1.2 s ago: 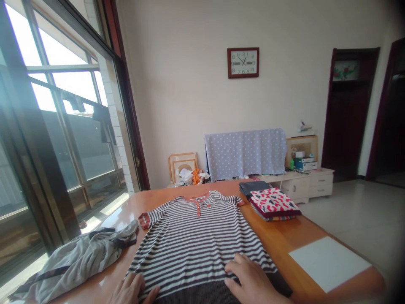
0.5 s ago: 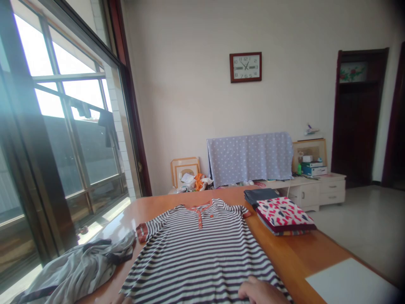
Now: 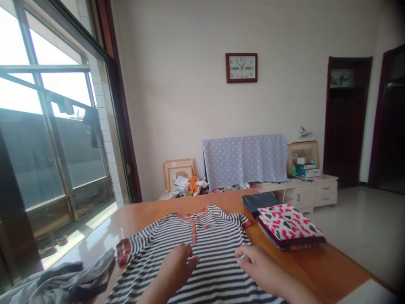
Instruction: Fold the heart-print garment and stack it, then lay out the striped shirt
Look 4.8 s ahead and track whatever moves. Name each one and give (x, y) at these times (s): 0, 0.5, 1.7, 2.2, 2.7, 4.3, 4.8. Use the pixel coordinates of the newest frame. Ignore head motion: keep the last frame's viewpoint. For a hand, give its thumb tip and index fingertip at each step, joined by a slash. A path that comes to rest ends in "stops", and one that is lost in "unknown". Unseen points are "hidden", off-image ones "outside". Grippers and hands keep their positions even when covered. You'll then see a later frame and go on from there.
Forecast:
black-and-white striped shirt: (193, 266) (192, 254) (191, 264) (193, 266) stops
left hand: (196, 257)/(193, 260) (223, 221)/(224, 220) (237, 222)/(227, 211) (238, 223)/(228, 214) (231, 224)/(227, 215) (239, 221)/(233, 220) (241, 233)/(234, 218)
right hand: (240, 260)/(236, 261) (239, 218)/(238, 209) (243, 205)/(243, 207) (242, 203)/(244, 202) (235, 207)/(233, 207) (242, 210)/(243, 214) (235, 220)/(237, 223)

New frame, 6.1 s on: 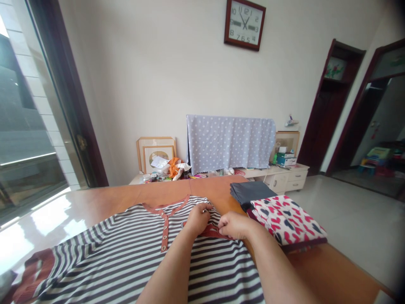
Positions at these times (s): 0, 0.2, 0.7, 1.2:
left hand: (206, 215)/(212, 208) (208, 219)/(218, 211) (205, 215)/(201, 196) (202, 212)/(203, 202)
right hand: (224, 235)/(222, 239) (221, 235)/(222, 238) (220, 234)/(220, 233) (222, 221)/(223, 224)

